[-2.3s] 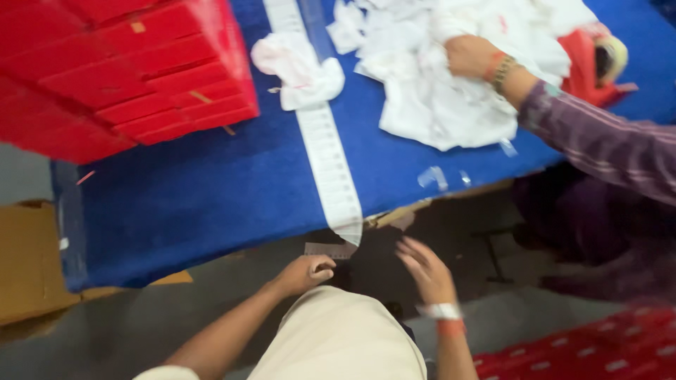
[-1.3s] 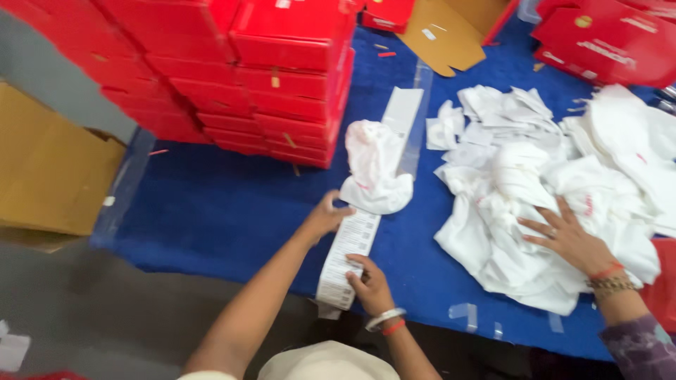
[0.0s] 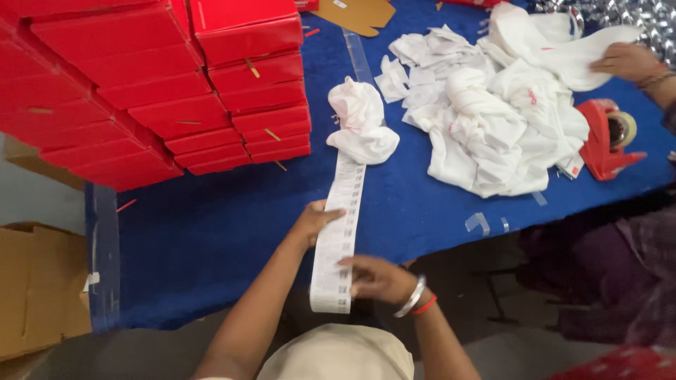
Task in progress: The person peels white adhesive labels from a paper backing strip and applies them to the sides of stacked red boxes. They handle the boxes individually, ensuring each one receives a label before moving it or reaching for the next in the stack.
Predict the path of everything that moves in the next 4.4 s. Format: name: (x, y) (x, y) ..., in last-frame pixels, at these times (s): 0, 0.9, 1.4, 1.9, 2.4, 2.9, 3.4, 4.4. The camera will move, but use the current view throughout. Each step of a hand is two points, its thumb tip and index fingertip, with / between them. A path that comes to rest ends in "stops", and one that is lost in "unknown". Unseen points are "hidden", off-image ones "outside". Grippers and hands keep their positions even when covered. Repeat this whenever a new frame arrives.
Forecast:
white label backing strip: (340, 227) (294, 218) (271, 257) (191, 271) (158, 305) (205, 277) (218, 276) (199, 274)
white cloth drawstring pouch: (360, 121) (390, 97) (393, 127) stops
white QR label: hidden hidden hidden hidden hidden (239, 263) (265, 199) (273, 179)
left hand: (347, 216)/(349, 209) (285, 297)/(280, 279) (299, 326)/(298, 303) (217, 346)/(215, 307) (171, 276)/(207, 275) (206, 256)/(235, 256) (191, 248)/(214, 249) (203, 260)/(205, 245)
right hand: (353, 276)/(346, 262) (392, 144)/(390, 123) (294, 239)/(299, 211) (231, 286)/(231, 244) (223, 307)/(228, 267) (244, 271)/(246, 261) (273, 206)/(281, 190) (267, 187)/(269, 183)

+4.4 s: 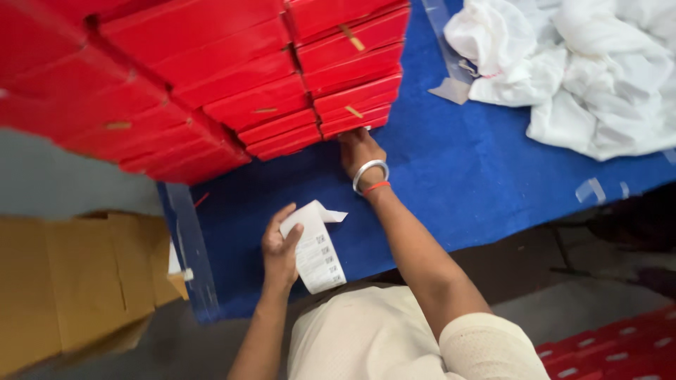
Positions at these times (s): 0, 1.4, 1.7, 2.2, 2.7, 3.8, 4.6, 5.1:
white label backing strip: (313, 245) (308, 248) (303, 250) (294, 227) (315, 231) (307, 236) stops
white QR label: hidden hidden hidden hidden hidden hidden (320, 208) (350, 112)
left hand: (300, 226)/(296, 210) (273, 215)/(285, 211) (276, 222)/(284, 214) (277, 200)/(280, 190) (294, 205)/(311, 204) (276, 207)/(293, 196) (273, 202)/(289, 200) (266, 205)/(280, 199)
right hand: (349, 141)/(349, 136) (343, 122)/(352, 122) (367, 113)/(373, 118) (305, 238)/(298, 191) (316, 219)/(316, 204) (339, 175)/(337, 166) (330, 202)/(331, 198) (351, 114)/(356, 113)

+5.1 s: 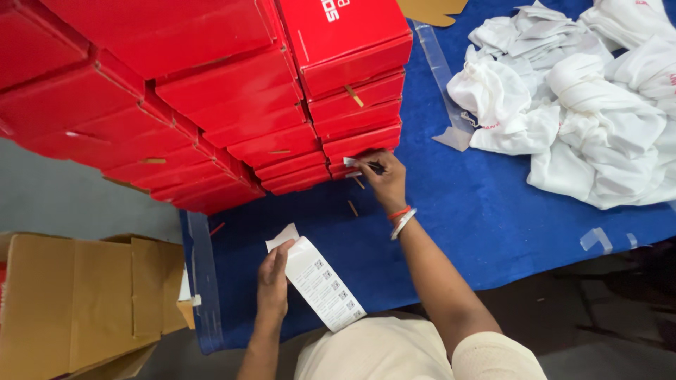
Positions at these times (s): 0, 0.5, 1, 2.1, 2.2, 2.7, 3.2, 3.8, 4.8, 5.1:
white label backing strip: (319, 281) (317, 279) (309, 272) (317, 281) (315, 279) (294, 264) (315, 270) (322, 280) (322, 272) (319, 269)
white QR label: hidden hidden (310, 259) (360, 148) (361, 143) (353, 141) stops
white QR label: hidden hidden hidden hidden hidden hidden hidden (325, 262) (359, 115) (352, 109)
left hand: (282, 249)/(295, 243) (289, 250)/(297, 242) (290, 248)/(302, 243) (282, 245)/(294, 238) (281, 246)/(293, 239) (272, 239)/(273, 228) (295, 244)/(301, 230) (298, 244)/(315, 244) (285, 239)/(296, 234) (282, 240)/(294, 234)
right hand: (359, 163)/(364, 162) (361, 151)/(363, 152) (317, 271)/(308, 243) (366, 143)/(384, 146) (377, 140)/(395, 143) (302, 250)/(294, 213) (320, 270)/(314, 232) (329, 264)/(324, 249) (354, 118)/(364, 116) (389, 102)/(396, 104)

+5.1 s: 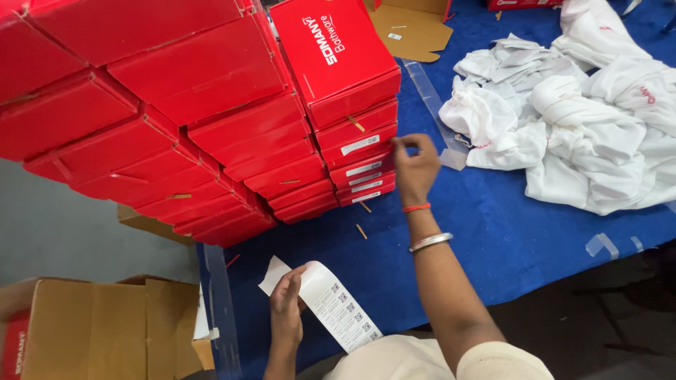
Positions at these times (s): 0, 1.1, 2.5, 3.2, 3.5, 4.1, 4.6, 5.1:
white label backing strip: (333, 303) (341, 298) (323, 300) (335, 296) (320, 304) (314, 305) (305, 299) (307, 299)
white QR label: hidden (338, 279) (342, 144) stops
white QR label: hidden hidden hidden (328, 283) (350, 167) (346, 107) (365, 84) (346, 89)
left hand: (296, 275)/(307, 269) (284, 265)/(305, 257) (300, 274)/(297, 260) (283, 261)/(302, 255) (282, 271)/(297, 265) (279, 276)/(293, 270) (277, 282)/(291, 276) (285, 284)/(297, 279)
right hand: (389, 141)/(395, 142) (349, 270)/(350, 264) (313, 202)/(313, 178) (336, 280)/(336, 271) (363, 171)/(367, 157) (345, 102)/(357, 100) (361, 90)/(408, 32) (325, 108)/(351, 55)

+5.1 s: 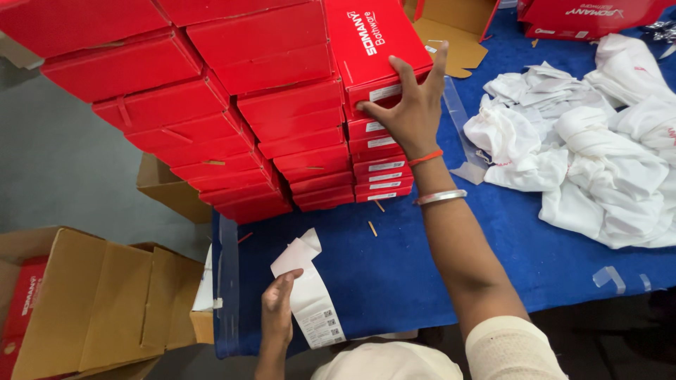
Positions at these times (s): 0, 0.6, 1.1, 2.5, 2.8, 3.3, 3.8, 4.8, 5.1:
white label backing strip: (309, 293) (310, 292) (314, 304) (284, 337) (287, 329) (287, 319) (284, 318) stops
red Somany box: (378, 53) (410, 124) stops
white QR label: (389, 91) (400, 133) stops
white QR label: hidden hidden (318, 298) (344, 242) (342, 231) (344, 225) (329, 225) stops
white QR label: hidden hidden hidden hidden hidden hidden (276, 309) (329, 220) (326, 219)
left hand: (290, 275)/(301, 273) (298, 273)/(296, 256) (292, 285)/(314, 283) (256, 332)/(274, 322) (262, 324)/(280, 318) (270, 316)/(279, 305) (272, 297)/(285, 296) (246, 303)/(264, 294) (249, 302)/(266, 294)
right hand: (360, 106)/(395, 58) (348, 260)/(358, 210) (323, 307)/(322, 288) (346, 240)/(351, 236) (343, 231)/(350, 230) (348, 228)/(352, 229) (295, 321)/(290, 296) (337, 221)/(341, 220) (360, 210)/(368, 217)

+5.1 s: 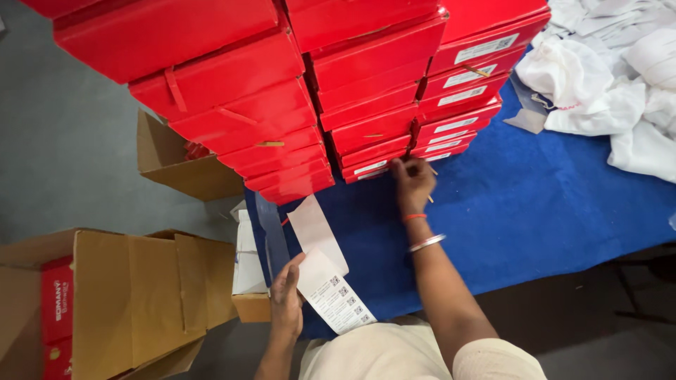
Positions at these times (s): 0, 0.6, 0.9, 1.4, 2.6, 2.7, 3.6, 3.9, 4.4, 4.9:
white QR label: hidden (318, 278) (322, 284) (361, 214) (364, 157) stops
white QR label: hidden hidden hidden hidden (319, 269) (325, 265) (366, 148) (366, 141) (375, 131) (360, 123)
left hand: (293, 268)/(304, 258) (303, 266)/(317, 261) (298, 276)/(321, 267) (288, 271)/(303, 254) (304, 262)/(308, 254) (304, 264)/(315, 260) (288, 266)/(303, 255) (289, 266)/(303, 256) (295, 269)/(308, 257) (298, 270)/(310, 258)
right hand: (390, 161)/(400, 168) (331, 284)/(323, 251) (338, 278)/(332, 268) (367, 216)/(374, 206) (325, 281)/(320, 241) (324, 277)/(320, 253) (369, 151)/(371, 148) (365, 140)/(377, 139) (358, 143)/(362, 140) (366, 129)/(372, 119)

